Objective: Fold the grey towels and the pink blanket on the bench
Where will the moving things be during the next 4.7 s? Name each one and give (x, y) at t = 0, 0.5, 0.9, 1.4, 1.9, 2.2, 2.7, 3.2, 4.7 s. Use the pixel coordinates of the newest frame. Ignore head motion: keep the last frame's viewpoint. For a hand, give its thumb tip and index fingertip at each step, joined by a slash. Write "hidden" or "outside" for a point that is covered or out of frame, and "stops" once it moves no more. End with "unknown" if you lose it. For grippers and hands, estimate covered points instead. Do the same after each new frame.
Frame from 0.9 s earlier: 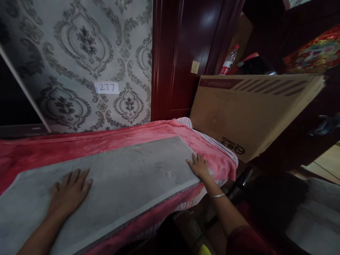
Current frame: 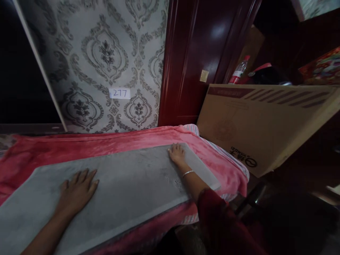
left hand: (95, 181)/(93, 172) (94, 180)/(93, 171) (96, 181)/(95, 172) (96, 182)/(95, 173) (95, 182)/(95, 173) (96, 182)/(95, 173) (96, 183)/(95, 173) (86, 191)/(88, 177) (4, 231)/(15, 218)
right hand: (169, 150)/(174, 145) (174, 155)/(180, 150) (198, 178)/(203, 170) (163, 156)/(162, 148) (147, 172)/(144, 162) (134, 245)/(115, 226) (139, 165)/(138, 157) (122, 212)/(114, 196) (93, 177)/(96, 166)

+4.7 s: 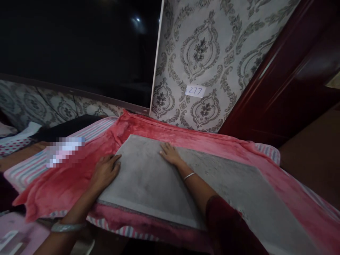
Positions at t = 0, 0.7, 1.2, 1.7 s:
right hand: (159, 153)/(160, 145) (157, 203)/(150, 183) (175, 244)/(163, 207) (185, 223)/(176, 195)

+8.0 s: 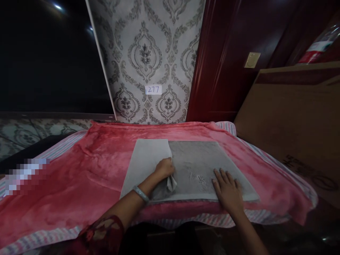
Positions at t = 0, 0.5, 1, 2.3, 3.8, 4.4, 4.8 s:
left hand: (171, 168)/(173, 162) (149, 161)/(151, 156) (131, 167)/(131, 161) (138, 173)/(138, 163) (143, 145)/(140, 145) (142, 143)/(141, 142) unknown
right hand: (214, 180)/(214, 171) (215, 178)/(215, 170) (170, 158)/(169, 150) (177, 169)/(178, 156) (172, 145)/(176, 140) stops

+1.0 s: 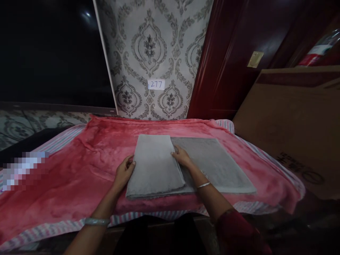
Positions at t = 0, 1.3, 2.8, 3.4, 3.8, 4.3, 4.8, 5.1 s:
grey towel: (182, 164) (185, 164) (187, 165) (187, 169) (184, 168) (184, 164) stops
left hand: (136, 161)/(134, 156) (142, 167)/(141, 157) (145, 140)/(142, 140) (144, 138)/(142, 137) unknown
right hand: (172, 154)/(171, 145) (180, 164)/(180, 152) (174, 141)/(178, 136) (177, 142)/(179, 137) (177, 142)/(178, 138) (178, 150)/(180, 142) (182, 159)/(185, 150) (184, 163)/(184, 153)

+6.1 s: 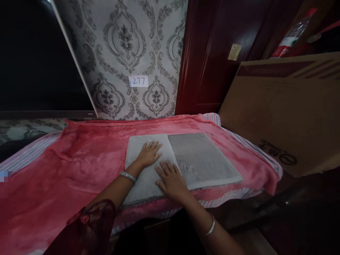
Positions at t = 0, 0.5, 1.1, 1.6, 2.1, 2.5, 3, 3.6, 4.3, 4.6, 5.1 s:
left hand: (160, 155)/(162, 146) (157, 192)/(162, 177) (154, 200)/(165, 187) (153, 203)/(164, 187) (146, 208)/(149, 191) (149, 204)/(149, 191) (150, 206)/(150, 187) (170, 205)/(173, 189) (171, 210)/(175, 192) (144, 211)/(146, 192) (147, 213)/(145, 195)
right hand: (155, 183)/(155, 169) (163, 169)/(157, 161) (156, 143)/(155, 138) (155, 144)/(154, 138) (131, 161)/(126, 154) (135, 146)/(133, 141) (145, 155)/(142, 147) (157, 157)/(153, 148) (162, 170)/(159, 159) (140, 177)/(133, 168) (127, 160)/(124, 155)

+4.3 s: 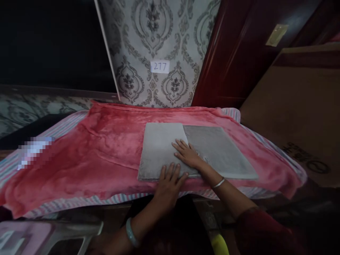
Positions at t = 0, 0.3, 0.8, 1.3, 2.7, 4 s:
grey towel: (190, 150) (190, 150) (190, 150) (190, 150) (182, 150) (173, 149)
left hand: (180, 188)/(186, 174) (157, 184)/(160, 169) (159, 187)/(159, 172) (158, 184)/(157, 169) (181, 152)/(182, 144) (165, 120)/(163, 120)
right hand: (174, 154)/(172, 145) (155, 156)/(148, 148) (142, 141)/(140, 136) (144, 128)/(144, 124) (220, 132)/(214, 129) (168, 164)/(161, 157)

